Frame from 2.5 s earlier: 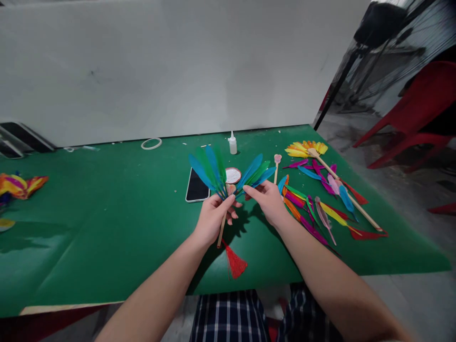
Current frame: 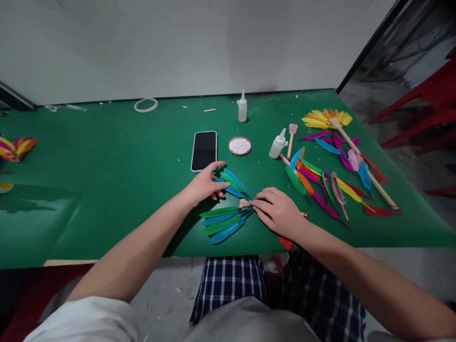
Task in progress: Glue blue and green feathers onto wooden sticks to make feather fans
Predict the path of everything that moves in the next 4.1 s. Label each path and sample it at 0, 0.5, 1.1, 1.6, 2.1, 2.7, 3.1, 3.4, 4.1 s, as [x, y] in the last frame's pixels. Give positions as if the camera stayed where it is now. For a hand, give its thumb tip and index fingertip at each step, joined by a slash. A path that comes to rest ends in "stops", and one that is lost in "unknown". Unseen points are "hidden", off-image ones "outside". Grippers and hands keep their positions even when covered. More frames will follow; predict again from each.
blue and green feather fan with wooden handle and red tassel: [247, 204] [248, 205] [248, 204] [248, 204] [250, 206] [248, 161] [249, 160] [250, 165] [252, 166]
single blue feather: hidden hidden hidden hidden hidden [244, 116] [272, 124] [275, 135] [276, 136]
left hand: [233, 185]/[226, 163] [232, 184]/[229, 166] [228, 176]/[226, 160] [229, 186]/[238, 181] [211, 175]/[222, 172] [258, 170]/[262, 169] [256, 162]/[256, 168] [259, 166]/[257, 175] [261, 168]/[260, 174]
right hand: [256, 209]/[249, 204] [258, 208]/[249, 203] [256, 209]/[248, 203] [255, 209]/[248, 201] [258, 212]/[257, 204] [258, 178]/[256, 176] [287, 136]/[281, 146] [275, 147]/[275, 151] [273, 148]/[272, 153]

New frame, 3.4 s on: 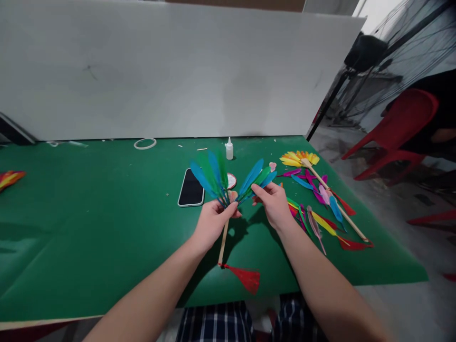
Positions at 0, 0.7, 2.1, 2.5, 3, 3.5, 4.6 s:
single blue feather: [252, 176] [253, 177] [258, 173] [261, 174] [260, 174] stops
right hand: [252, 186]/[254, 189] [251, 187]/[251, 190] [243, 196]/[242, 194] [244, 195]/[245, 193] [243, 195]/[243, 194] [244, 195]/[243, 194] [252, 188]/[253, 190]

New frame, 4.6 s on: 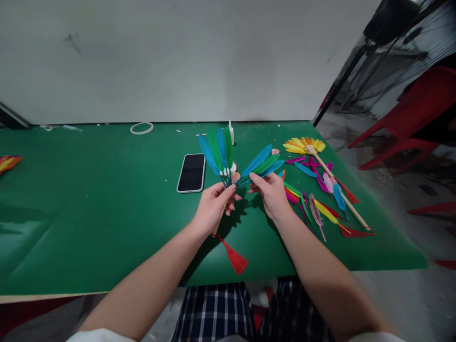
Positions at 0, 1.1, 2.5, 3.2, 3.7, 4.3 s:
blue and green feather fan with wooden handle and red tassel: [234, 183] [220, 173] [236, 180] [230, 184] [232, 185] [235, 189]
left hand: [237, 186]/[236, 193] [221, 185]/[215, 202] [238, 187]/[235, 199] [236, 185]/[234, 190] [238, 187]/[236, 188] [244, 194]/[241, 190]
right hand: [252, 175]/[253, 177] [276, 163]/[255, 168] [253, 173]/[253, 174] [244, 179]/[247, 184] [249, 174]/[250, 180] [251, 174]/[250, 174]

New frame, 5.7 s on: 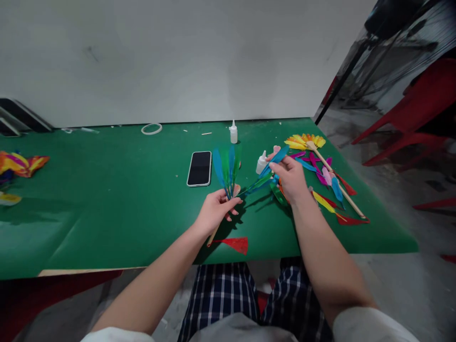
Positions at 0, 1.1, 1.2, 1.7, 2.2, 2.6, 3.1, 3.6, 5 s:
blue and green feather fan with wooden handle and red tassel: [234, 195] [233, 207] stops
single blue feather: [276, 160] [273, 178] stops
left hand: [241, 198]/[239, 191] [241, 212]/[243, 223] [240, 215]/[237, 232] [231, 225]/[234, 216] [230, 218]/[234, 211] stops
right hand: [270, 163]/[268, 158] [231, 275]/[231, 283] [234, 277]/[234, 283] [237, 199]/[233, 201] [239, 201]/[238, 204] [239, 202]/[239, 206] [238, 201]/[240, 205] [239, 201]/[241, 205] [249, 176]/[245, 178]

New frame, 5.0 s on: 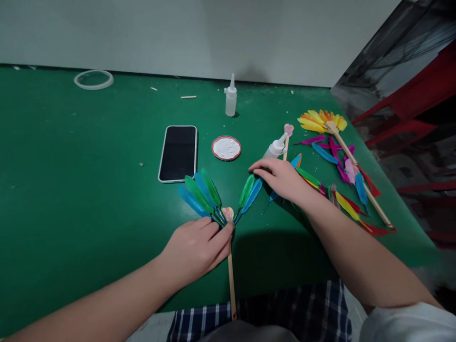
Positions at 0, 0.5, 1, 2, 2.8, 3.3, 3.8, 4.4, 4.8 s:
right hand: [255, 170]/[248, 171] [260, 163]/[251, 162] [262, 162]/[253, 162] [258, 167]/[250, 165] [255, 170]/[248, 170] [254, 171]/[247, 171] [251, 175]/[243, 177] [243, 199]/[238, 201] [239, 210]/[238, 210]

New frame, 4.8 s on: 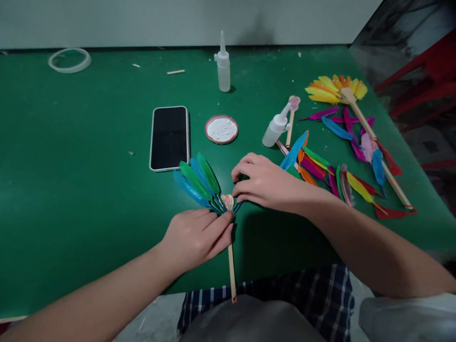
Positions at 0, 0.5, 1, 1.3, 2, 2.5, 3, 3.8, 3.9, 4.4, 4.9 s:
blue and green feather fan with wooden handle and red tassel: [228, 206] [228, 206] [228, 206] [228, 206] [226, 206] [227, 207] [227, 205] [234, 208] [235, 207] [241, 209] [241, 209]
single blue feather: [294, 152] [294, 152] [294, 152] [294, 152] [294, 152] [294, 152] [294, 152] [285, 170] [289, 167] [290, 180] [228, 170]
left hand: [229, 228]/[233, 215] [231, 235]/[236, 225] [232, 235]/[234, 229] [232, 236]/[234, 230] [226, 225]/[232, 212] [227, 225]/[230, 215] [227, 225]/[232, 213] [238, 240]/[235, 235] [241, 248]/[236, 244] [274, 208]/[267, 184] [246, 176]/[255, 164]
right hand: [237, 197]/[237, 197] [235, 197]/[238, 197] [234, 196]/[236, 197] [234, 197]/[235, 198] [234, 198]/[235, 198] [235, 198]/[235, 198] [287, 148]/[277, 153] [287, 157]/[289, 153] [295, 152]/[296, 147] [288, 151]/[283, 139] [262, 142]/[282, 118]

